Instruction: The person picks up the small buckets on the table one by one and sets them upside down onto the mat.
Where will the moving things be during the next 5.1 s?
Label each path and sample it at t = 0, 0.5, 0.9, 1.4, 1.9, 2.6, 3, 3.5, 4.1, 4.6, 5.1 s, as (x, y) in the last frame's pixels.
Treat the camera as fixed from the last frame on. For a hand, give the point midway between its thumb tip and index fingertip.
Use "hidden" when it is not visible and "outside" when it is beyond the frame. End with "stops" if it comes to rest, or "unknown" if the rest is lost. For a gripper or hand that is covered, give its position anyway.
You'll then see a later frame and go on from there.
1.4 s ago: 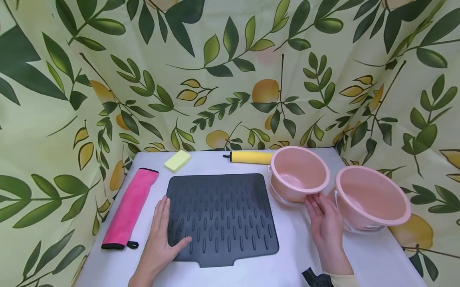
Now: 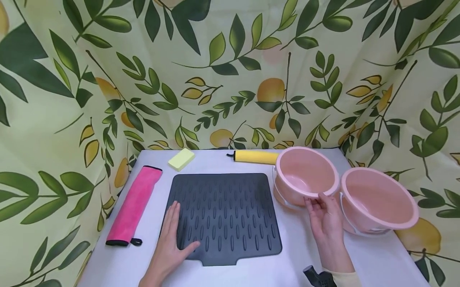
small pink plastic bucket: (304, 178) (288, 175) (274, 175) (261, 180) (247, 184) (235, 187) (231, 189) (228, 189) (213, 185) (187, 190) (169, 193)
left hand: (191, 222) (196, 215) (205, 207) (215, 200) (220, 199) (216, 202) (211, 199) (208, 196) (192, 194) (167, 199) (144, 200)
right hand: (328, 189) (313, 189) (304, 190) (295, 193) (283, 196) (271, 199) (270, 198) (267, 201) (272, 205) (300, 201) (312, 205)

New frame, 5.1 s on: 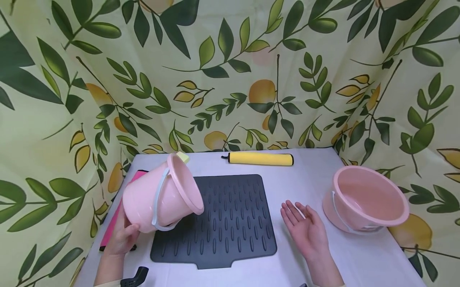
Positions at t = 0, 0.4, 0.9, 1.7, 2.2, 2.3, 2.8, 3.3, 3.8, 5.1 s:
small pink plastic bucket: (162, 196) (151, 199) (141, 206) (140, 203) (177, 200) (182, 200) (188, 199) (186, 200) (184, 200) (183, 200)
left hand: (137, 203) (124, 207) (112, 213) (114, 201) (163, 191) (170, 190) (185, 187) (188, 187) (189, 186) (202, 183)
right hand: (304, 204) (303, 207) (307, 207) (304, 209) (307, 209) (309, 210) (319, 212) (329, 215) (335, 216) (366, 223)

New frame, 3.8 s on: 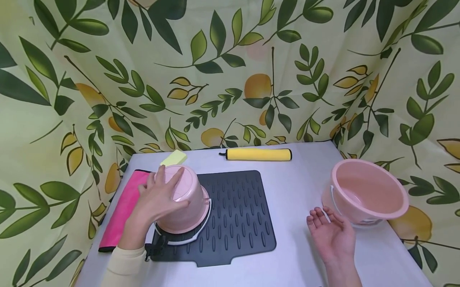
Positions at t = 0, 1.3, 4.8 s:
left hand: (185, 185) (198, 182) (241, 216)
right hand: (334, 211) (365, 217) unknown

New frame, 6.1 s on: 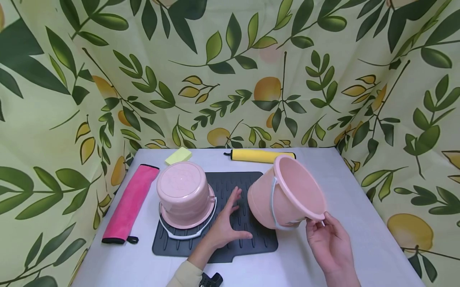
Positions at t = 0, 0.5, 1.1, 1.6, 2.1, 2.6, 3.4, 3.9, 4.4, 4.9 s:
pink plastic bucket with label: (285, 195) (269, 196) (264, 195) (262, 194) (264, 192) (250, 196) (255, 196) (245, 202) (247, 196) (246, 195)
left hand: (247, 212) (247, 214) (240, 206) (239, 203) (242, 200) (231, 200) (244, 189) (248, 186) (259, 186) (261, 189)
right hand: (327, 212) (311, 212) (304, 209) (298, 211) (291, 216) (309, 218) (323, 216) (326, 217) (335, 218) (336, 219)

